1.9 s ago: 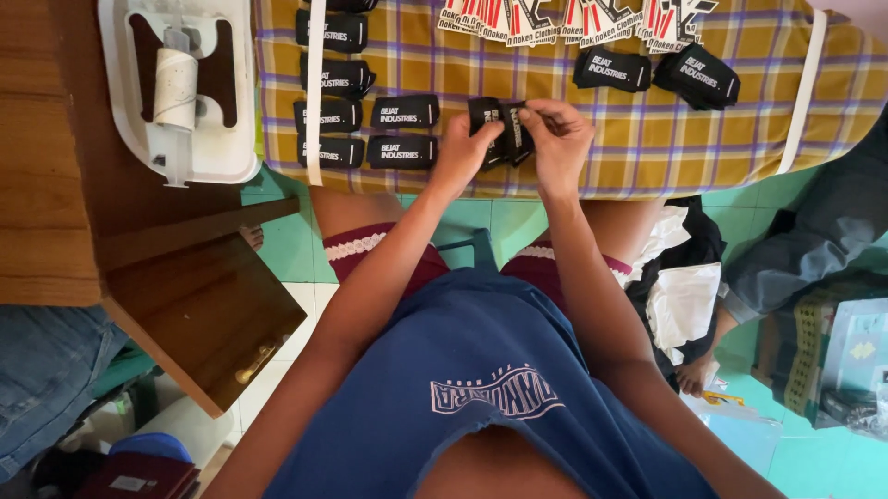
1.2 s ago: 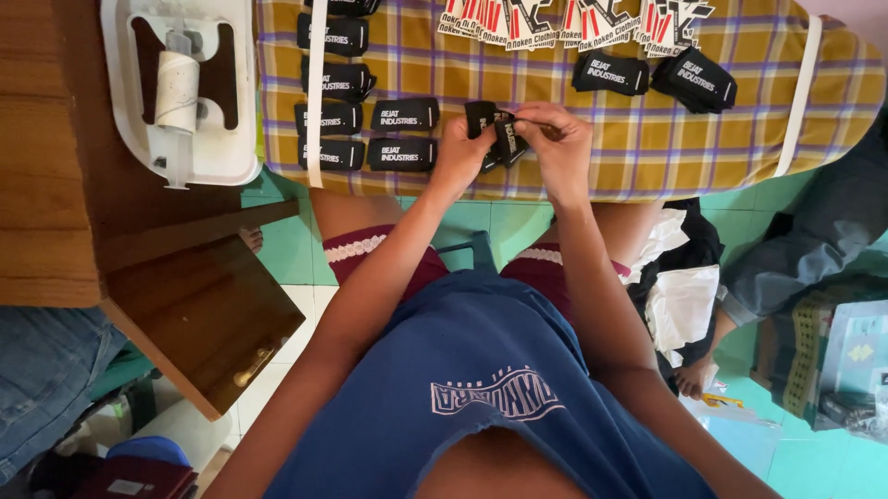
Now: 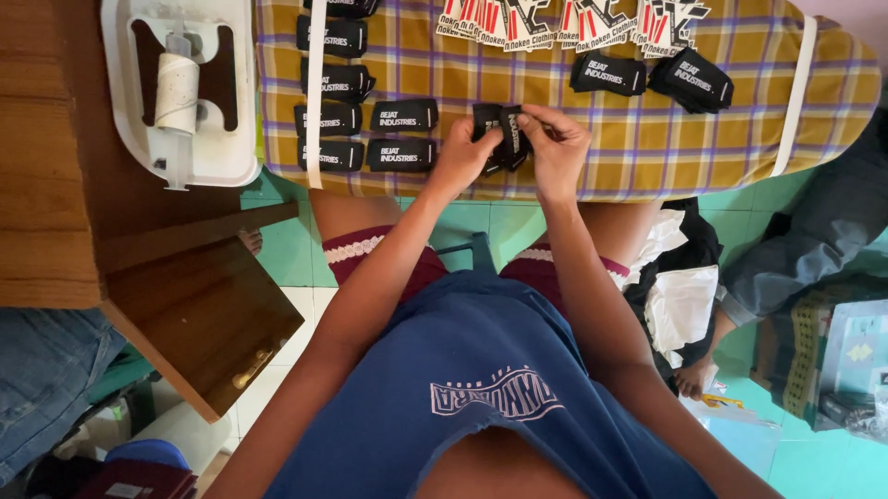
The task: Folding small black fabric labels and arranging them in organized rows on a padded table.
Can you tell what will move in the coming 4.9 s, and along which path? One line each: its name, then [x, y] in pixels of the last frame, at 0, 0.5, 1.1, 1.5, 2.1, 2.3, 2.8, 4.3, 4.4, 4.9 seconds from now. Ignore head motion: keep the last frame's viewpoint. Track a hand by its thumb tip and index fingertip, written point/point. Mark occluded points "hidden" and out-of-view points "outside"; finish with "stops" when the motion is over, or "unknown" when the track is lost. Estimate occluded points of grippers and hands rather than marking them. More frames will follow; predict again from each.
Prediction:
stack of black labels: [515, 137] [527, 145] [509, 143] [514, 137] [523, 147] [516, 147] [552, 143] [503, 145] stops
left hand: [502, 134]/[503, 147] [503, 118]/[503, 137] [511, 121]/[509, 140] [508, 124]/[510, 133] [501, 115]/[506, 127] [499, 114]/[505, 130] [517, 139]/[518, 135] [502, 127]/[504, 131] [501, 129]/[502, 131] [497, 122]/[501, 142]
right hand: [517, 116]/[523, 105] [531, 121]/[539, 111] [510, 121]/[517, 115] [516, 114]/[524, 105] [519, 118]/[522, 109] [514, 120]/[516, 112] [573, 116]/[574, 111] [510, 116]/[513, 110] [509, 115]/[511, 110] [512, 114]/[519, 107]

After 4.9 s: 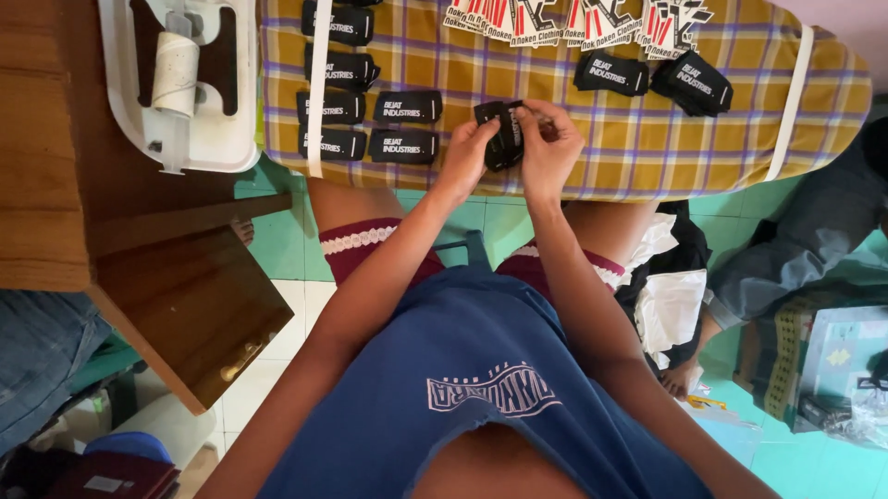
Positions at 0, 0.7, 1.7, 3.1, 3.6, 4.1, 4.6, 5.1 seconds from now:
stack of black labels: [509, 136] [510, 138] [524, 143] [514, 140] [598, 134] [616, 145] [567, 131] [471, 105]
thin bunch of black labels: [487, 125] [485, 130] [491, 130] [489, 129] [524, 117] [557, 70] [541, 81] [541, 81]
left hand: [501, 117]/[504, 137] [498, 122]/[507, 131] [505, 121]/[507, 138] [514, 122]/[511, 144] [551, 127]/[544, 111] [579, 64]/[571, 15] [565, 122]/[565, 122] [450, 94]/[451, 82]
right hand: [517, 109]/[524, 102] [514, 118]/[517, 112] [522, 117]/[527, 108] [519, 115]/[519, 108] [614, 110]/[622, 103] [629, 121]/[634, 116] [572, 117]/[584, 93] [466, 117]/[474, 90]

